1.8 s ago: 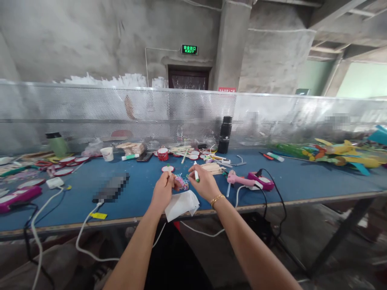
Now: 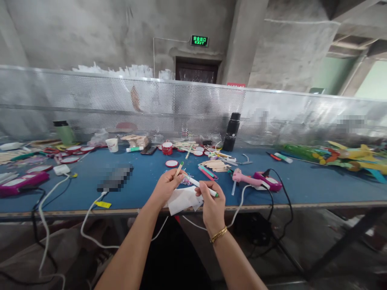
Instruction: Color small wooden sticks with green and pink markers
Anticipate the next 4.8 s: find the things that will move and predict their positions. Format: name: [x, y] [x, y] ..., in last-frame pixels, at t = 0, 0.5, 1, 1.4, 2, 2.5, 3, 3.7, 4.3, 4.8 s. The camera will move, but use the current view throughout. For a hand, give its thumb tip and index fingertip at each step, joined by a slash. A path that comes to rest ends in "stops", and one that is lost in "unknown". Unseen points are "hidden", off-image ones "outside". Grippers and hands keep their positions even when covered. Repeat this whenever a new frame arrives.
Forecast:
small wooden stick with green tip: [179, 169] [179, 170] [177, 166] [180, 167] [187, 167] [185, 170] [176, 167] [174, 169] [174, 168] [173, 166]
pink marker: [206, 173] [206, 173] [206, 173] [206, 173] [206, 173] [201, 174] [194, 177] [201, 186] [194, 182] [204, 183]
clear cap of pink marker: hidden hidden hidden hidden hidden [191, 168] [184, 173] [184, 178] hidden hidden
left hand: [186, 175]/[185, 177] [187, 175]/[185, 177] [182, 168]/[184, 165] [183, 169]/[184, 175] [188, 169]/[189, 175] [185, 172]/[186, 179] [185, 167]/[183, 174] [182, 168]/[176, 178] [182, 168]/[182, 177] [180, 167]/[178, 171]
right hand: [202, 181]/[200, 187] [202, 181]/[201, 188] [203, 173]/[200, 171] [203, 178]/[201, 175] [213, 175]/[212, 176] [211, 180]/[206, 178] [205, 183]/[200, 181] [195, 175]/[185, 179] [182, 178]/[184, 173] [205, 182]/[204, 176]

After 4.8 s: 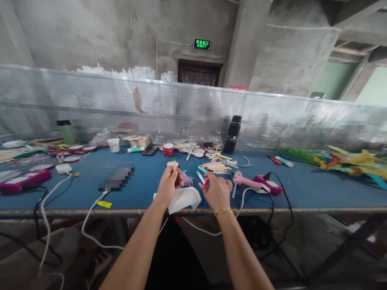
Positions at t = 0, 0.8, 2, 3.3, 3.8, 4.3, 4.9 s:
pink marker: [206, 184] [204, 175] [195, 181] [192, 176] [187, 182] stops
left hand: [182, 168]/[179, 172] [184, 173]/[182, 176] [173, 175]/[174, 181] [180, 175]/[177, 182] [178, 174]/[177, 180] [179, 175]/[180, 181] [178, 176]/[177, 183]
right hand: [206, 184]/[205, 178] [206, 167]/[195, 164] [192, 172]/[189, 170] [187, 171]/[185, 166] [182, 173]/[182, 177] stops

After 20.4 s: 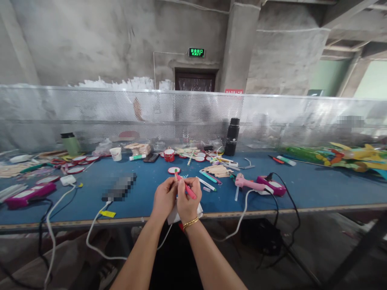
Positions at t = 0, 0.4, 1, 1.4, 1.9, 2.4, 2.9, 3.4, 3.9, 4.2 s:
left hand: [179, 182]/[181, 187] [178, 179]/[176, 178] [176, 182]/[178, 175] [176, 181]/[182, 181] [181, 184]/[183, 176] [181, 184]/[179, 184] [181, 183]/[181, 186] stops
right hand: [183, 180]/[183, 184] [183, 177]/[184, 174] [179, 178]/[183, 176] [182, 176]/[187, 175] [182, 177]/[185, 175] [191, 176]/[187, 173] [185, 180]/[184, 184] stops

